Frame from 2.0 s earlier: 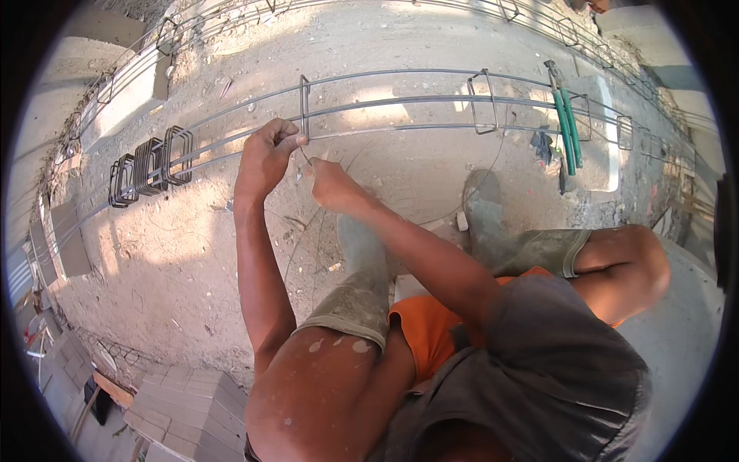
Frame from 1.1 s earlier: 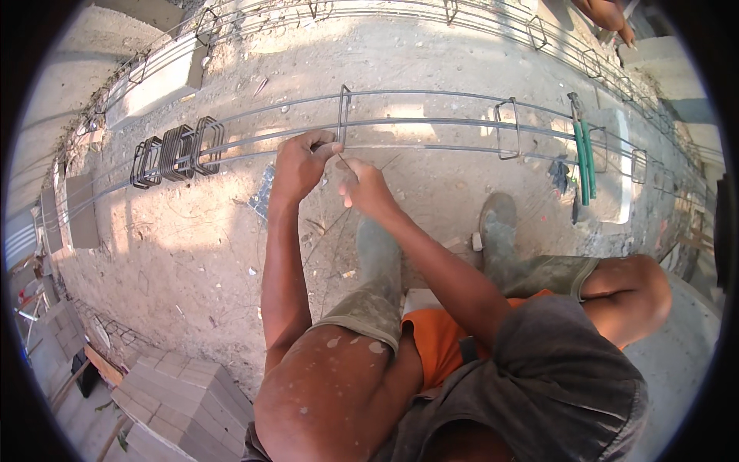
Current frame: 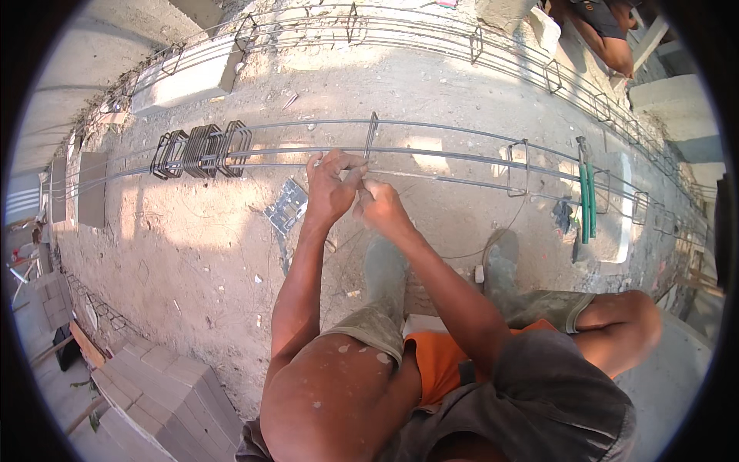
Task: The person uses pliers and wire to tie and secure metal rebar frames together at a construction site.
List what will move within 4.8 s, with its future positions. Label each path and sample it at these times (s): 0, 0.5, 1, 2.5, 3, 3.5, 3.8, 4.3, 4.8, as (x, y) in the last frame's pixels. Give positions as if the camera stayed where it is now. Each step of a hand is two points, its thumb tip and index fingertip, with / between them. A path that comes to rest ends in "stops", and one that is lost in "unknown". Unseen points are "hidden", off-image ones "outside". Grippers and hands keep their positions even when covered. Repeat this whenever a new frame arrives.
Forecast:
thin tie wire: (364, 179) (349, 182) (348, 176) (371, 167) (388, 168) (386, 169) (386, 169) (390, 167) (398, 170)
left hand: (362, 170)/(363, 166) (352, 168)/(349, 167) (347, 169)/(346, 167) (362, 175)/(358, 171) (368, 170)/(366, 170) stops
right hand: (357, 199)/(353, 192) (349, 192)/(346, 188) (349, 198)/(347, 196) (390, 155)/(391, 153) (412, 162)/(407, 156) (416, 173)/(414, 172) (410, 170)/(410, 172) (413, 183)/(412, 174) (412, 218)/(406, 194)

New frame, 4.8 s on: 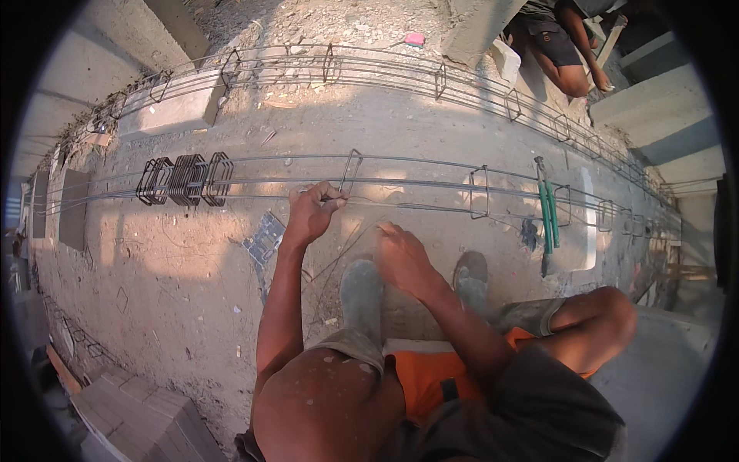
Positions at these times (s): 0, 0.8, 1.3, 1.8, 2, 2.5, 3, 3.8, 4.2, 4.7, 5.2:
green-handled pliers: (547, 206) (547, 206) (547, 206) (547, 206) (547, 206) (547, 206) (547, 206) (522, 180) (398, 211) (392, 205) (393, 200)
thin tie wire: (367, 202) (332, 221) (323, 239) (338, 218) (340, 214) (349, 206) (332, 233) (352, 247) (358, 245) stops
rectangular steel stirrup: (351, 173) (345, 173) (341, 173) (344, 175) (345, 176) (341, 178) (343, 177) (340, 172) (336, 170) stops
left hand: (342, 202)/(339, 202) (339, 203)/(338, 203) (334, 202)/(334, 202) (329, 211)/(336, 201) (333, 214)/(340, 205) (339, 211)/(338, 203) (327, 213)/(328, 203) (345, 209)/(342, 179) (344, 208)/(345, 177) stops
right hand: (382, 246)/(375, 225) (333, 249)/(334, 239) (309, 281)/(305, 269) (334, 237)/(331, 229) (341, 225)/(342, 224) (363, 207)/(366, 202) (355, 243)/(359, 226) (513, 227)/(515, 213) (449, 228)/(435, 205) (433, 221)/(431, 196) (438, 212)/(436, 191)

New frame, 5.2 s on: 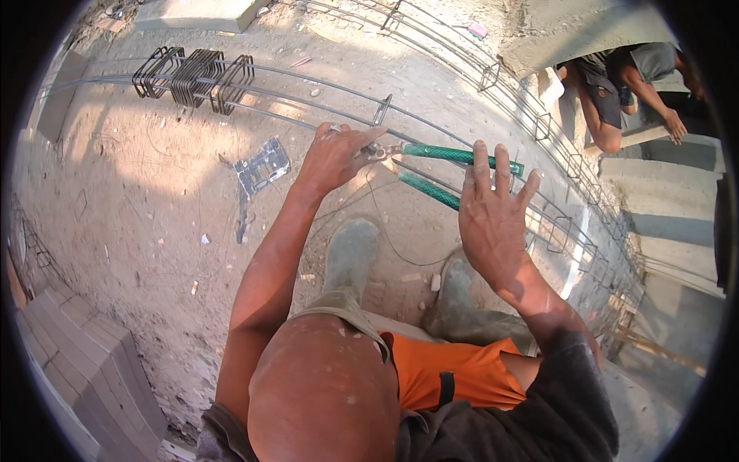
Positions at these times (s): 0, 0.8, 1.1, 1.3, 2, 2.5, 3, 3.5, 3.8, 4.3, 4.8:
green-handled pliers: (430, 169) (397, 216) (384, 221) (398, 222) (407, 215) (391, 233) (396, 214) (384, 225) (384, 227) (389, 215) (392, 217)
thin tie wire: (374, 202) (393, 170) (425, 193) (441, 192) (458, 194) (452, 216) (423, 240) (413, 248) (416, 243) (419, 234) (360, 197)
rectangular steel stirrup: (381, 115) (380, 116) (383, 114) (393, 130) stops
left hand: (371, 159)/(384, 127) (359, 160)/(383, 130) (357, 160)/(376, 131) (398, 234)/(425, 222) (411, 225)/(408, 224) (391, 238)/(400, 232) (404, 238)/(401, 236) (388, 256)/(388, 251) (382, 257)/(383, 252) (399, 242)/(396, 237) (403, 246)/(400, 245)
right hand: (476, 196)/(478, 176) (408, 265)/(402, 248) (389, 268)/(350, 256) (403, 265)/(364, 262) (419, 258)/(424, 243) (377, 280)/(382, 268) (405, 267)/(418, 246) (369, 281)/(362, 284) (383, 279)/(372, 287) (400, 267)/(392, 274) (396, 285)/(413, 270)

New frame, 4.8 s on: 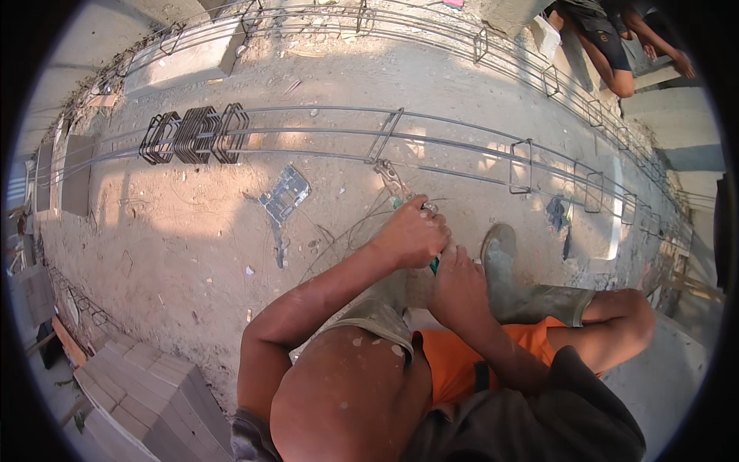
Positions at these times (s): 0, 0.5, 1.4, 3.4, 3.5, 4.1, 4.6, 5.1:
green-handled pliers: (413, 217) (398, 235) (405, 225) (388, 237) (403, 230) (422, 213) (412, 210) (393, 219)
thin tie wire: (381, 202) (418, 189) (443, 209) (409, 191) (373, 204) (484, 177) (393, 163) (408, 206)
left hand: (432, 241)/(431, 240) (409, 257)/(424, 252) (415, 244)/(413, 246) (396, 255)/(408, 248) (405, 255)/(418, 248) (425, 226)/(428, 222) (397, 163)/(381, 185) (401, 183)/(394, 187)
right hand: (432, 281)/(447, 263) (389, 293)/(404, 273) (413, 282)/(429, 262) (384, 303)/(375, 287) (417, 288)/(390, 284) (422, 254)/(417, 243) (418, 243)/(405, 241) (407, 262)/(417, 232)

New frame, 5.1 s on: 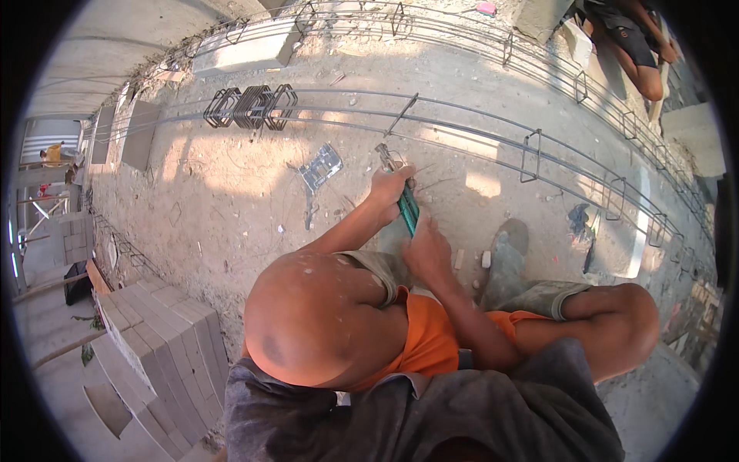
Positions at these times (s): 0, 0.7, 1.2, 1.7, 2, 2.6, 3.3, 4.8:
green-handled pliers: (404, 196) (396, 172) (545, 155) (554, 163) stops
thin tie wire: (420, 187) (341, 195) (494, 22) (500, 134) (452, 107) (475, 76) (465, 119) (447, 140)
left hand: (415, 165)/(409, 169) (355, 156)/(354, 165) (508, 51)/(507, 74) (523, 28)/(529, 52) outside (483, 63)/(479, 80) (473, 93)/(458, 95) (401, 93)/(393, 104)
right hand: (410, 235)/(425, 211) (420, 219)/(434, 186) (531, 187)/(548, 190) (482, 170)/(460, 137) (481, 191)/(454, 172) (484, 108)/(482, 87) (473, 141)/(471, 132) (446, 126)/(434, 126)

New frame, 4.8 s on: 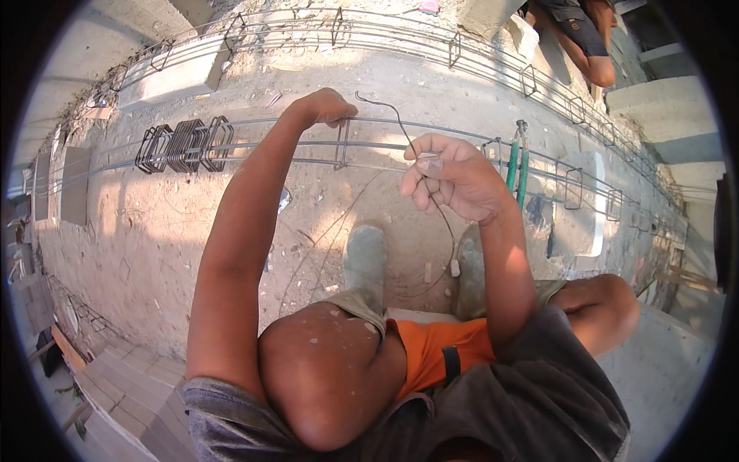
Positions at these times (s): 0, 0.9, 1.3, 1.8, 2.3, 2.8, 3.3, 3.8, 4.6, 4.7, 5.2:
thin tie wire: (421, 173) (403, 112) (383, 81) (362, 88) (359, 120) (357, 132) (360, 129) (358, 118) (420, 112) (438, 112) (365, 127)
left hand: (349, 111)/(340, 124) (357, 113)/(343, 127) (346, 62)/(337, 86) (342, 67)/(352, 75) (337, 95)/(325, 103) (359, 98)/(343, 114) (354, 109)/(344, 112) (355, 110)/(349, 112) (348, 110)/(344, 115) (350, 111)/(347, 114) (353, 107)/(348, 110)
right hand: (421, 160)/(405, 158) (436, 124)/(423, 116) (414, 96)/(416, 97) (387, 112)/(384, 97) (389, 145)/(381, 133) (373, 157)/(371, 158) (367, 156)/(368, 153) (370, 132)/(374, 133) (375, 130)/(381, 128) (378, 131)/(385, 132) (383, 140)/(382, 140)

